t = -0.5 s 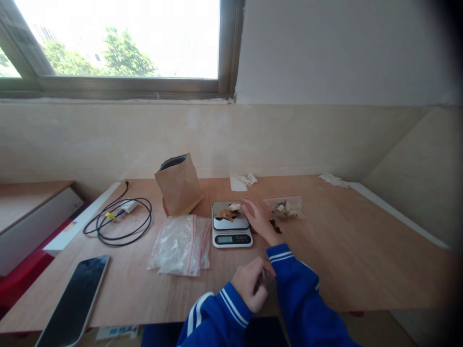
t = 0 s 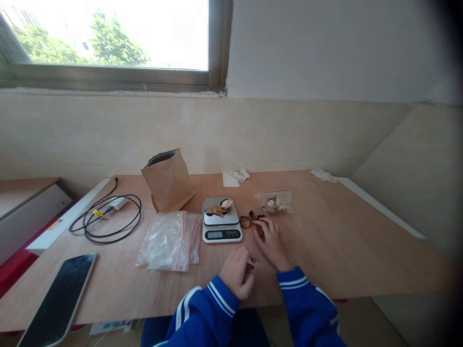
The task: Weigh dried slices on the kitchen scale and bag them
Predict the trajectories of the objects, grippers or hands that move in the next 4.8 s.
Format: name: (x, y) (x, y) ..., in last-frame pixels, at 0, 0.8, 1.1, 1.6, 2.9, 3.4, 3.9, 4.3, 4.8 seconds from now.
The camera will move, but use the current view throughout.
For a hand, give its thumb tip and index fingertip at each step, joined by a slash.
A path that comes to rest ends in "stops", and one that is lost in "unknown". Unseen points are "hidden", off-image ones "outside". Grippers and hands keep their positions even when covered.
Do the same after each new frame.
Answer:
brown dried slice with dark rim: (250, 267) (235, 244) (218, 239) (200, 226) (216, 216) stops
dark curled dried slice: (260, 231) (260, 231) (260, 231) (260, 231) (260, 231) (262, 230) (261, 228) (243, 222) (230, 214)
left hand: (248, 280)/(257, 266) (242, 247)/(235, 239) (226, 241)/(220, 234) (209, 221)/(208, 219) (198, 228)/(202, 226) (199, 229)/(204, 228) stops
right hand: (257, 231)/(254, 224) (256, 232)/(252, 223) (256, 232)/(252, 222) (258, 233)/(254, 222) (258, 233)/(256, 223) (259, 231)/(258, 222) (262, 229)/(260, 221) (248, 220)/(248, 214) (247, 219)/(243, 213)

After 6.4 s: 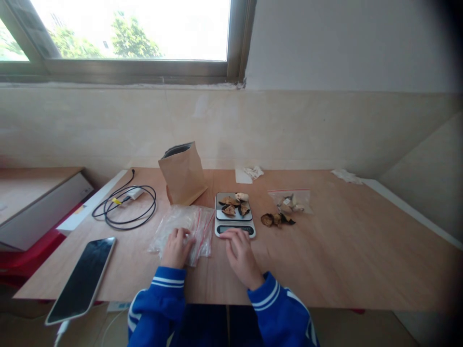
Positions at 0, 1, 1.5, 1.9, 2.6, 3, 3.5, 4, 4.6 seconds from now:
dark curled dried slice: (244, 209) (244, 209) (244, 209) (244, 209) (226, 208) (226, 211) hidden hidden hidden
long tan dried slice: (230, 201) (230, 201) (230, 201) (230, 201) hidden hidden (225, 206) (212, 206) (204, 217)
clear zip bag with red seal: (186, 227) (200, 227) (209, 224) (200, 211) stops
left hand: (192, 238)/(190, 235) (204, 237)/(205, 242) (186, 222)/(191, 227) (194, 217)/(197, 219) (194, 215)/(198, 217) (190, 215)/(195, 215) stops
right hand: (230, 242)/(219, 238) (206, 238)/(212, 244) (235, 225)/(236, 238) (248, 214)/(246, 205) (230, 204)/(230, 202) (220, 210)/(221, 199) (221, 206)/(221, 206) (202, 204)/(207, 208) (243, 203)/(240, 195)

